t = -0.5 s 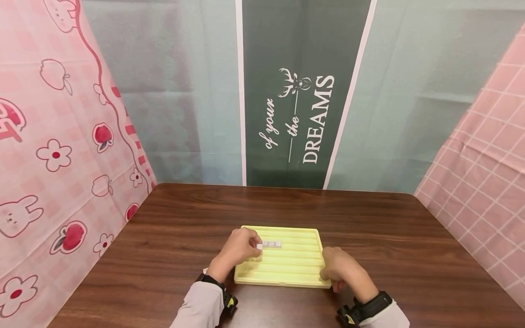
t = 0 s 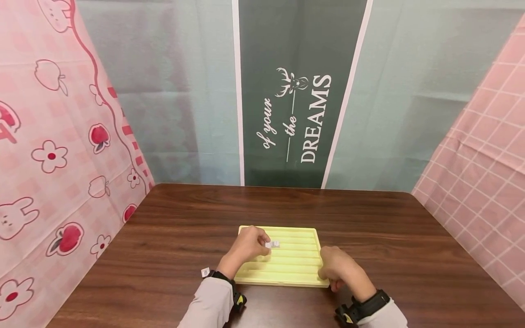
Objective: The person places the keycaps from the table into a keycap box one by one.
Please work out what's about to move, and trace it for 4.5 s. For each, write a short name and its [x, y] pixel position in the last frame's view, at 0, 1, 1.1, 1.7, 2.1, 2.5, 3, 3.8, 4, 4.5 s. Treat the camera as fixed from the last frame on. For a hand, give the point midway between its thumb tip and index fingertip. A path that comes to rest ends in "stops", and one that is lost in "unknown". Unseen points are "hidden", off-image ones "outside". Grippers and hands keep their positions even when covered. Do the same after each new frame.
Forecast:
white keycap: [268, 244] [281, 238] [282, 239] [284, 241] stops
left hand: [274, 251] [288, 244] [289, 245] [291, 247] [290, 248] [290, 248] [293, 246] [289, 243] [287, 243] [275, 244]

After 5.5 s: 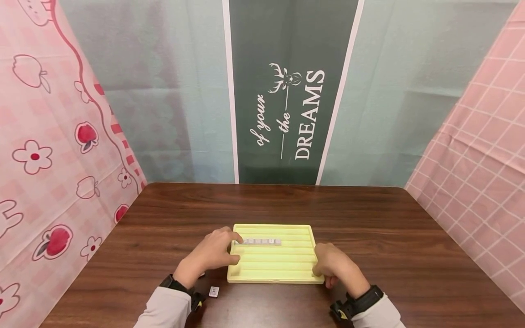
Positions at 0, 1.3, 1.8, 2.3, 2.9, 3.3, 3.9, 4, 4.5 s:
white keycap: [203, 273] hidden hidden [202, 271] [204, 270] [207, 264] stops
left hand: [243, 253] [215, 271] [210, 276] [202, 279] [204, 277] [211, 271] [212, 272] [212, 273] [215, 268]

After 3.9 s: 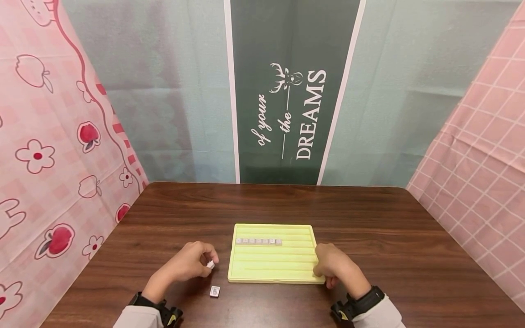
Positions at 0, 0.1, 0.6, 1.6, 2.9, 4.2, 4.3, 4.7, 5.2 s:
white keycap: [211, 264] [211, 265] [211, 263] [219, 269] [225, 265] [241, 252] [243, 252] [248, 249] [259, 246]
left hand: [213, 271] [213, 272] [216, 268] [224, 278] [230, 270] [246, 258] [247, 257] [253, 254] [264, 252]

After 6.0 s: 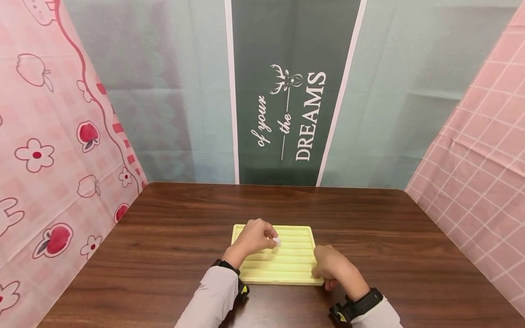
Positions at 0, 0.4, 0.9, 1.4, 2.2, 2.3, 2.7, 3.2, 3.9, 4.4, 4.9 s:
left hand: [282, 244] [287, 243] [292, 243] [292, 246] [290, 248] [291, 248] [290, 244] [290, 242] [275, 244] [263, 252] [248, 264]

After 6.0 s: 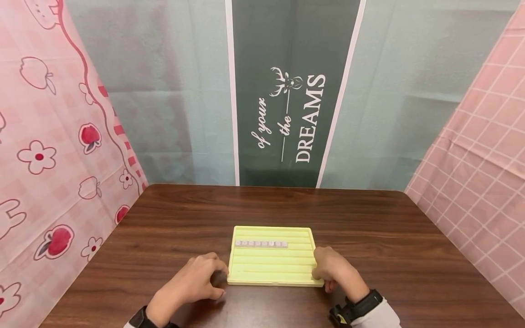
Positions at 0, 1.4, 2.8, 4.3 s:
white keycap: hidden [213, 289] [218, 274] [224, 271]
left hand: [229, 289] [217, 298] [221, 282] [230, 279]

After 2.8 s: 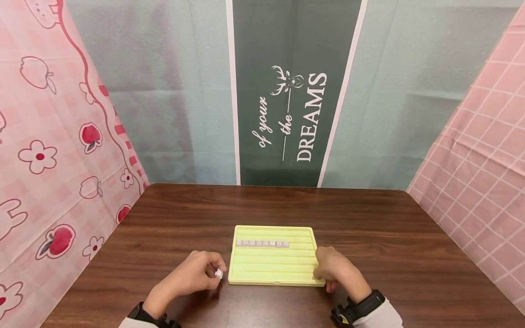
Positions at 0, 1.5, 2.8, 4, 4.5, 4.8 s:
white keycap: [219, 273] [225, 271] [233, 263] [253, 248] [262, 243] [265, 242]
left hand: [222, 282] [231, 279] [239, 270] [258, 253] [267, 249] [270, 248]

